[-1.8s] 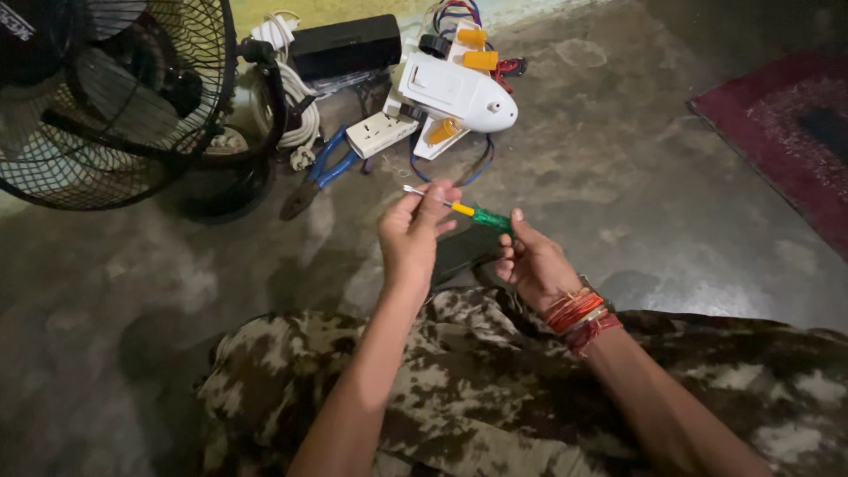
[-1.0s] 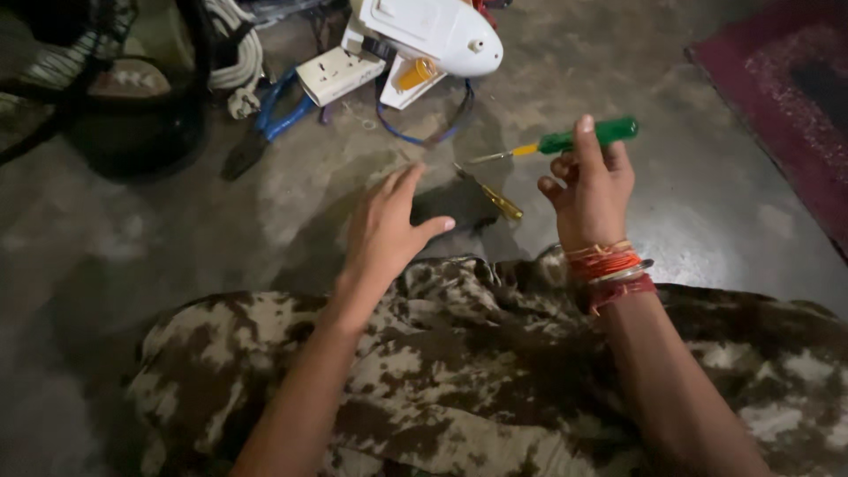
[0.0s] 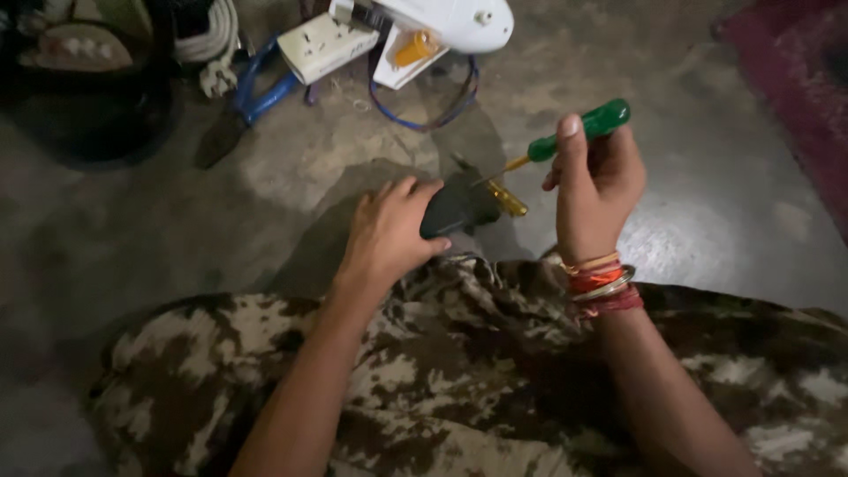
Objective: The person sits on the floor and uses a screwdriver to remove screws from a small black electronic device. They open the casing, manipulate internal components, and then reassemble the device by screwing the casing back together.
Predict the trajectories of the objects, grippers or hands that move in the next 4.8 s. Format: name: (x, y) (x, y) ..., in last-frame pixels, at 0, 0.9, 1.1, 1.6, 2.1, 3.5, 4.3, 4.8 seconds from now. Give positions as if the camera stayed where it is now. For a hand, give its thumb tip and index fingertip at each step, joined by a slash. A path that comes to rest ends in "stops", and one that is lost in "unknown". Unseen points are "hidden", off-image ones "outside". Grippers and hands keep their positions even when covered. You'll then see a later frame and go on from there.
green-handled screwdriver: (538, 151) (512, 168) (510, 168) (499, 162) (497, 166) stops
right hand: (571, 120)/(569, 135) (511, 148)/(529, 149) (504, 151)/(528, 156) (474, 168)/(510, 99) (500, 147)/(515, 96) (500, 145)/(530, 118) (492, 155)/(532, 132) (514, 170)/(517, 120)

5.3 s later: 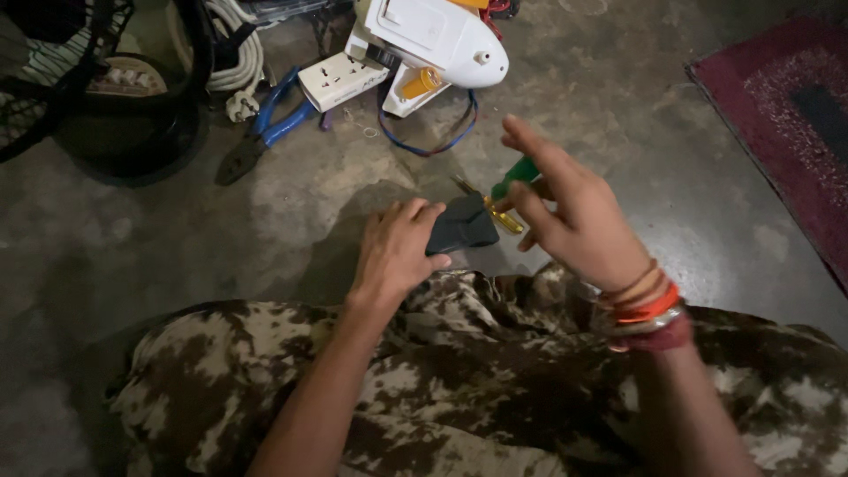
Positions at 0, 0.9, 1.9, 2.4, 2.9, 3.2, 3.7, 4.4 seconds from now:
right hand: (518, 190)/(509, 120) (518, 196)/(507, 149) (495, 183)/(527, 155) (508, 200)/(495, 171) (487, 190)/(523, 163) (484, 195)/(533, 171) (499, 205)/(506, 164) (512, 163)/(563, 155)

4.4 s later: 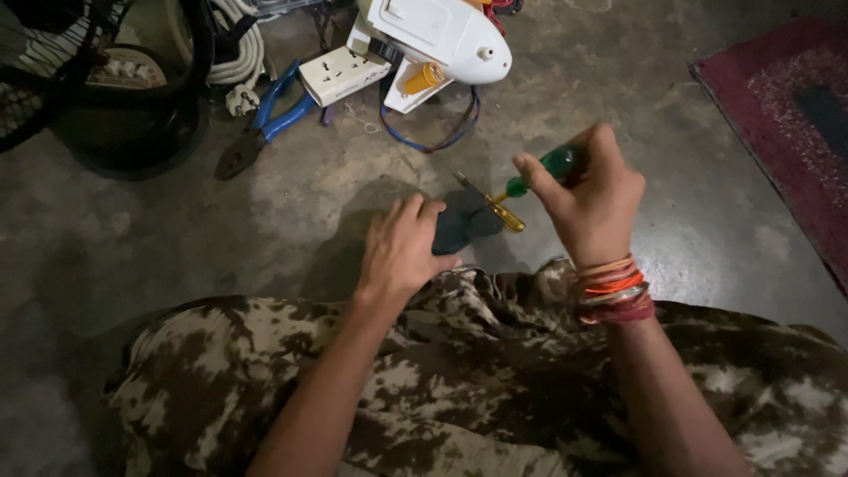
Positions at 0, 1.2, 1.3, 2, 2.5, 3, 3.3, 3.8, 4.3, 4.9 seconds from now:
green-handled screwdriver: (518, 187) (497, 188) (494, 194) (499, 172) (541, 181) (546, 235) (542, 235) (516, 212) stops
small black electronic device: (448, 229) (445, 227) (442, 227) (444, 229) (422, 233) (424, 233) (417, 230) (429, 219) (439, 228) (450, 232)
left hand: (453, 263)/(437, 201) (446, 256)/(439, 203) (439, 253)/(441, 201) (447, 252)/(438, 201) (418, 215)/(386, 207) (401, 251)/(442, 202) (380, 236)/(429, 190) (428, 254)/(404, 194) (439, 258)/(426, 207) (466, 238)/(459, 204)
right hand: (513, 161)/(565, 153) (488, 200)/(493, 165) (497, 211)/(494, 179) (484, 183)/(497, 151) (524, 189)/(527, 169) (509, 232)/(508, 219) (498, 227)/(505, 215) (494, 215)/(503, 204) (486, 219)/(489, 208) (485, 218)/(487, 204)

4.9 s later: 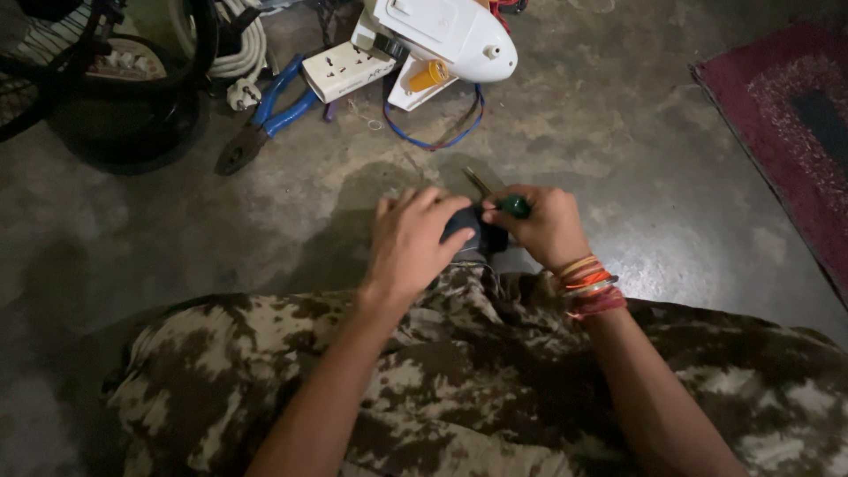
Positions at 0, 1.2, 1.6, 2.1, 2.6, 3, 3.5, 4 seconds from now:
green-handled screwdriver: (521, 209) (524, 212) (529, 228) (525, 233) (514, 219) (519, 216) (519, 213) (555, 219)
left hand: (469, 236)/(463, 201) (465, 230)/(462, 199) (458, 255)/(448, 198) stops
right hand: (488, 216)/(490, 202) (494, 216)/(496, 204) (492, 229)/(495, 214) (490, 231)/(501, 223) (491, 228)/(503, 215) (494, 228)/(509, 214) (494, 227)/(508, 211) (566, 157)/(546, 154)

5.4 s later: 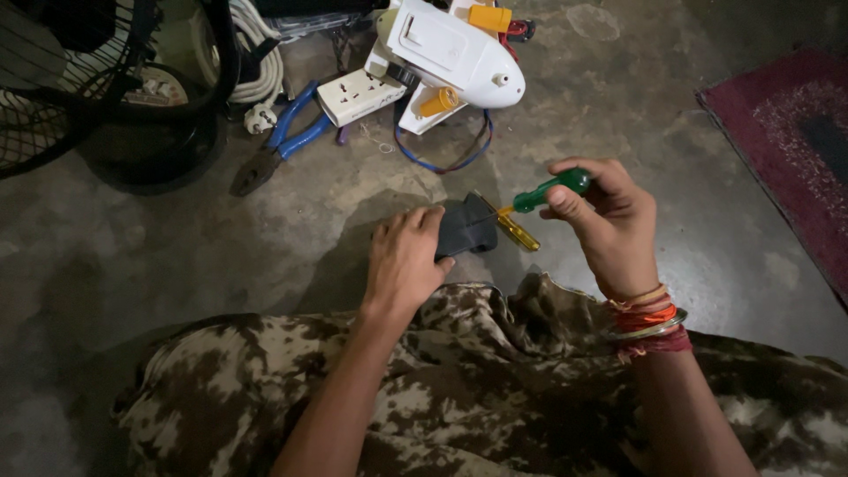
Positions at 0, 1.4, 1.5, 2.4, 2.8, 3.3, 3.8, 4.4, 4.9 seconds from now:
right hand: (552, 195)/(553, 169) (541, 200)/(545, 173) (540, 199)/(544, 172) (503, 201)/(530, 177) (510, 188)/(523, 161) (541, 182)/(549, 142) (545, 198)/(536, 152) (538, 199)/(533, 163) (539, 189)/(546, 155)

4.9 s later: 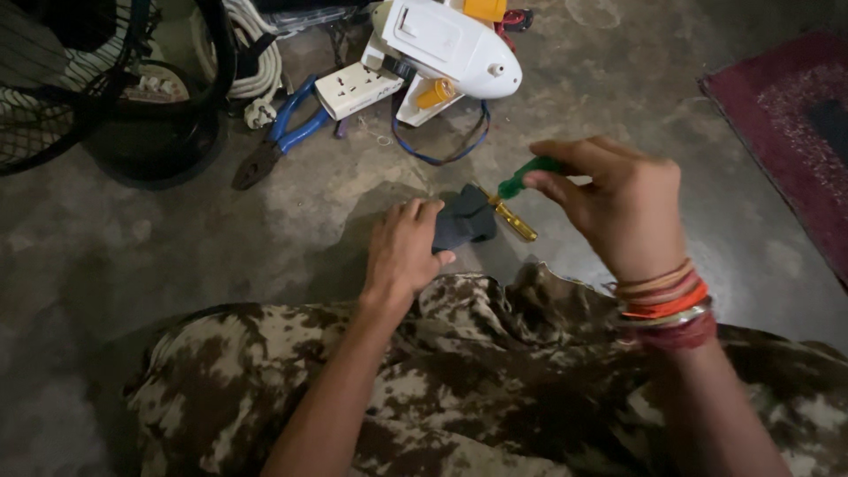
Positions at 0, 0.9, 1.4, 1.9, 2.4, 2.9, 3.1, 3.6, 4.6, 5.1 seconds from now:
right hand: (532, 177)/(538, 143) (564, 182)/(546, 146) (547, 161)/(566, 144) (527, 186)/(534, 150) (530, 193)/(527, 148) (529, 177)/(537, 151) (535, 200)/(526, 157) (523, 179)/(541, 151) (530, 199)/(518, 153) (523, 170)/(547, 138)

